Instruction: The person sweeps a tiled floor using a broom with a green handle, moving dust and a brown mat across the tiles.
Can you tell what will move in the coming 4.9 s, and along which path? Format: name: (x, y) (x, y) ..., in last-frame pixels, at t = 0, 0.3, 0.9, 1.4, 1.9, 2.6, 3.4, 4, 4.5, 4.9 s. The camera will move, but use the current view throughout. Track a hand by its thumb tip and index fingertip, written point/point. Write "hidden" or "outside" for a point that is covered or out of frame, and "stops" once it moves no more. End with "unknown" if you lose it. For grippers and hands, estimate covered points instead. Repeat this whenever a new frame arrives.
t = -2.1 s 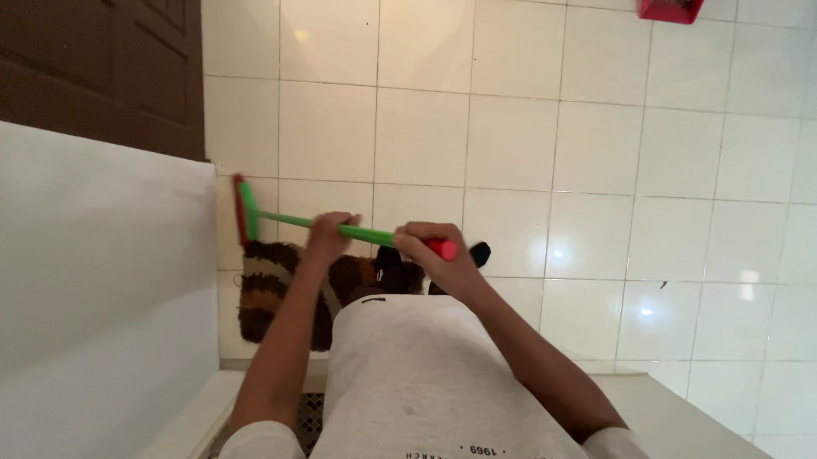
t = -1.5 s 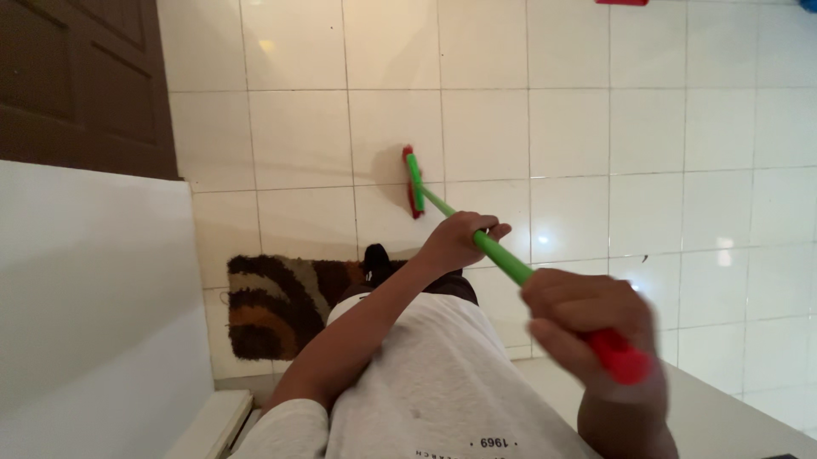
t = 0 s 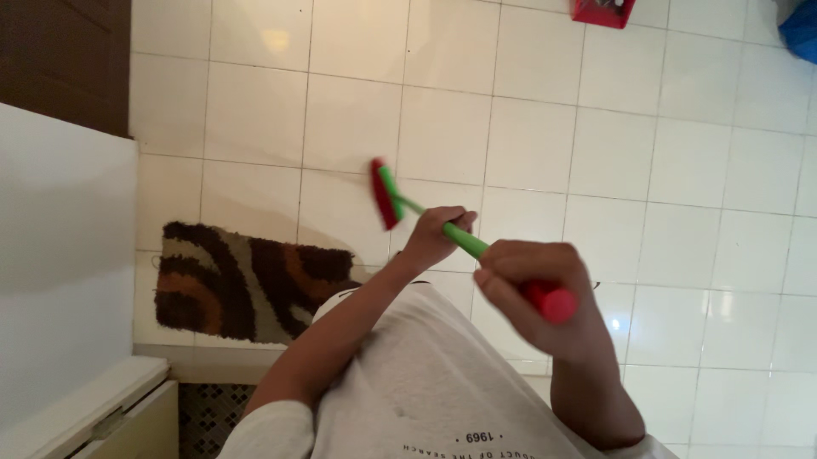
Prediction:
green broom with red bristles: (421, 212) (449, 206) (373, 246) (437, 218) (192, 182) (194, 124) (88, 122) (188, 97) (112, 113) (103, 162)
left hand: (474, 214)/(463, 228) (500, 215)/(488, 226) (427, 218)/(420, 230) (466, 201)/(455, 212) (293, 179)/(289, 189) (298, 155)/(298, 168) (207, 136)/(206, 155) (291, 138)/(290, 153) (249, 146)/(241, 162) (206, 171)/(195, 189)
right hand: (484, 272)/(496, 289) (520, 319)/(554, 332) (508, 198)/(528, 242) (438, 265)/(464, 285) (308, 140)/(303, 172) (143, 143)/(159, 182) (177, 96)/(168, 123) (106, 126)/(117, 153) (150, 132)/(164, 173) (152, 158)/(160, 181)

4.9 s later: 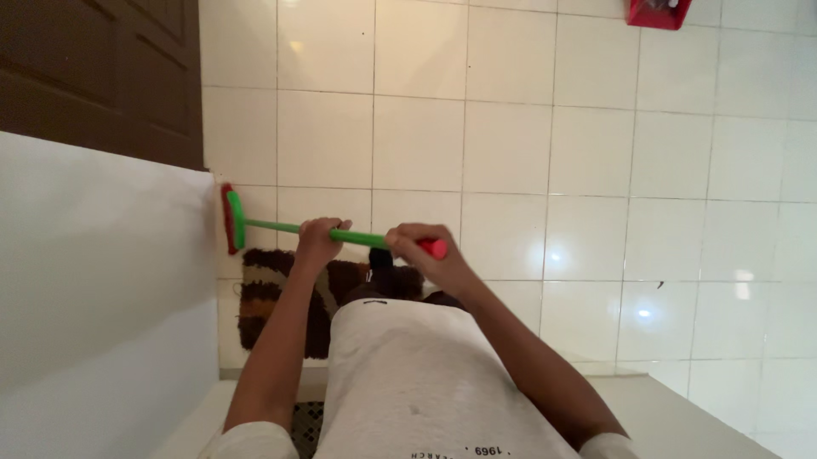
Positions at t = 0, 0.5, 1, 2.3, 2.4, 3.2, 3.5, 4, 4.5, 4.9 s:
green broom with red bristles: (296, 229) (474, 239) (464, 264) (482, 276) (498, 279) (497, 278) (480, 280) (504, 268) (408, 283) (508, 293)
left hand: (353, 221)/(339, 237) (510, 238)/(501, 249) (498, 242)/(483, 254) (509, 243)/(493, 258) (518, 244)/(506, 255) (531, 236)/(527, 242) (507, 239)/(508, 241) (499, 238)/(491, 242) (454, 232)/(448, 234) (509, 259)/(511, 250)
right hand: (392, 237)/(395, 257) (584, 309)/(595, 327) (637, 249)/(635, 276) (646, 245)/(638, 271) (648, 267)/(650, 295) (690, 240)/(695, 277) (630, 247)/(646, 285) (592, 270)/(615, 309) (538, 263)/(550, 307) (580, 324)/(591, 366)

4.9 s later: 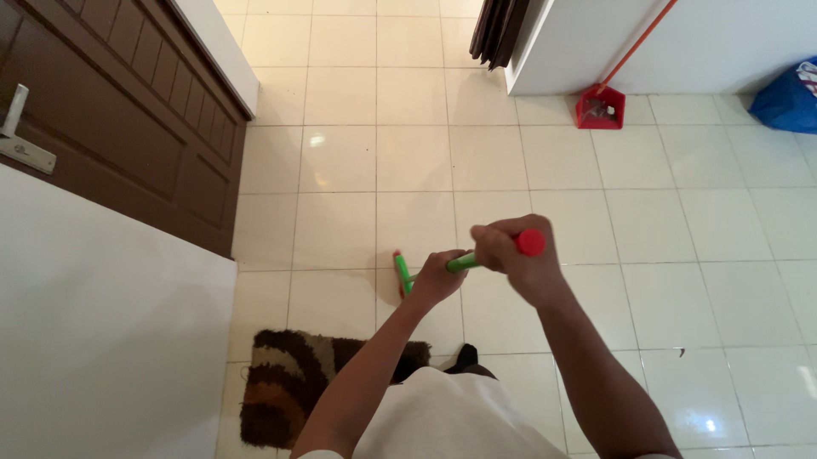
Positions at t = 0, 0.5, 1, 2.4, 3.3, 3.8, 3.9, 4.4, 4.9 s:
green broom with red bristles: (454, 264) (408, 298) (500, 270) (618, 224) (426, 211) (509, 177) (512, 173) (355, 194) (380, 179)
left hand: (467, 262)/(470, 257) (453, 262)/(445, 281) (522, 248)/(518, 261) (610, 223)/(600, 235) (457, 222)/(450, 231) (522, 191)/(518, 194) (527, 188)/(521, 195) (405, 202)/(396, 212) (419, 192)/(421, 199)
right hand: (477, 230)/(494, 266) (518, 200)/(547, 229) (607, 210)/(636, 234) (679, 234)/(716, 235) (509, 177)/(531, 195) (519, 167)/(550, 171) (544, 158)/(562, 167) (453, 135)/(447, 155) (432, 139)/(438, 159)

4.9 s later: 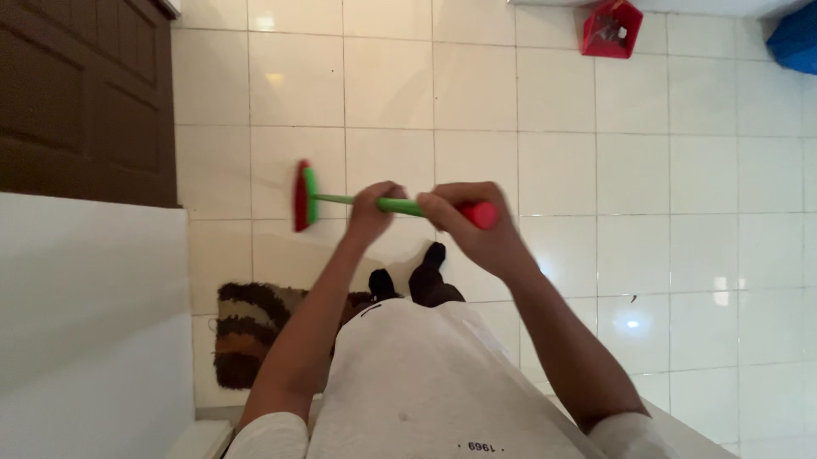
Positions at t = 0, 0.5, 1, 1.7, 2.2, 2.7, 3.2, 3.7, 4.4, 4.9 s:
green broom with red bristles: (351, 200) (443, 169) (410, 178) (521, 107) (316, 138) (333, 115) (406, 91) (326, 70) (282, 121) (412, 73)
left hand: (399, 191)/(402, 196) (495, 177)/(494, 182) (443, 169)/(437, 181) (557, 132)/(563, 132) (377, 143)/(370, 157) (385, 135)/(387, 144) (442, 114)/(440, 121) (412, 122)/(388, 133) (344, 141)/(338, 150) (462, 106)/(458, 109)
right hand: (426, 199)/(432, 223) (574, 193)/(612, 212) (540, 117)/(559, 152) (666, 103)/(663, 116) (462, 89)/(465, 119) (414, 95)/(428, 126) (360, 82)/(384, 105) (438, 35)/(454, 82) (371, 89)/(370, 112) (492, 44)/(497, 69)

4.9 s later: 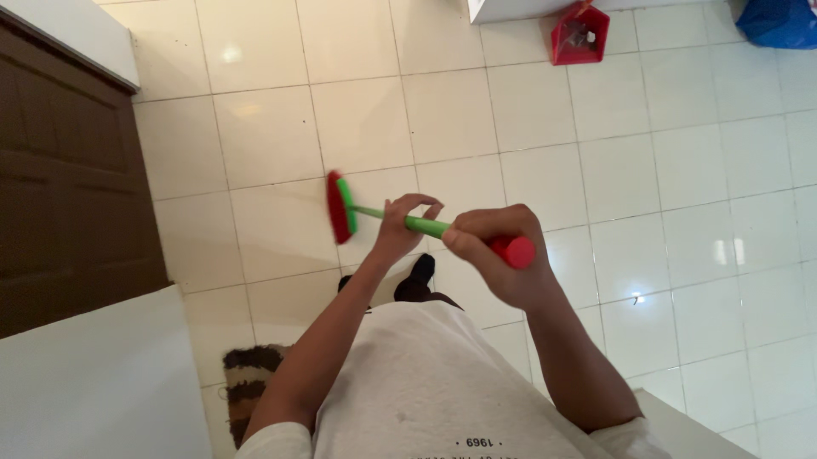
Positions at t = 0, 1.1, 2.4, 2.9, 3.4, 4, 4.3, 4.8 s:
green broom with red bristles: (382, 214) (475, 209) (254, 142) (302, 107) (354, 60) (226, 117) (257, 130) (428, 65)
left hand: (438, 209)/(434, 209) (511, 196)/(507, 204) (331, 152)/(325, 154) (377, 133)/(374, 136) (407, 108)/(407, 115) (300, 134)/(303, 132) (319, 141)/(319, 145) (477, 107)/(477, 110)
right hand: (457, 233)/(466, 256) (655, 149)/(670, 199) (392, 87)/(378, 106) (388, 71)/(397, 111) (285, 92)/(314, 113) (339, 52)/(338, 82) (345, 76)/(349, 107) (463, 47)/(470, 72)

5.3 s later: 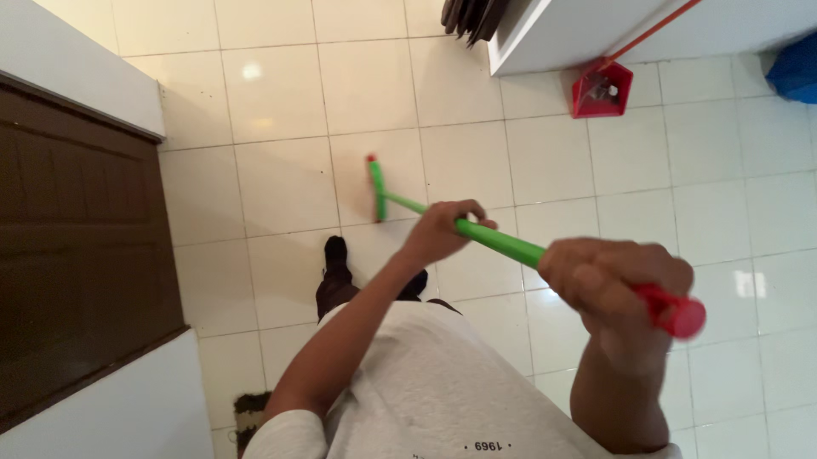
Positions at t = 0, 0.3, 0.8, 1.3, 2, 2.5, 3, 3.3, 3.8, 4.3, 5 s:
green broom with red bristles: (423, 210) (286, 184) (248, 143) (256, 103) (181, 75) (318, 107) (272, 136) (286, 174) (447, 166) (459, 181) (433, 221)
left hand: (495, 228)/(477, 227) (355, 189)/(358, 186) (317, 161)/(318, 166) (355, 144)/(349, 159) (263, 111)/(261, 116) (381, 132)/(374, 151) (355, 158)/(348, 166) (342, 185)/(338, 191) (492, 196)/(484, 204) (512, 211)/(495, 220) (465, 228)/(466, 228)
right hand: (590, 273)/(608, 309) (431, 152)/(433, 189) (299, 134)/(304, 164) (271, 122)/(291, 145) (203, 79)/(206, 96) (255, 97)/(271, 117) (433, 95)/(417, 137) (390, 148)/(386, 180) (496, 200)/(486, 214) (624, 253)/(632, 282) (564, 213)/(567, 246)

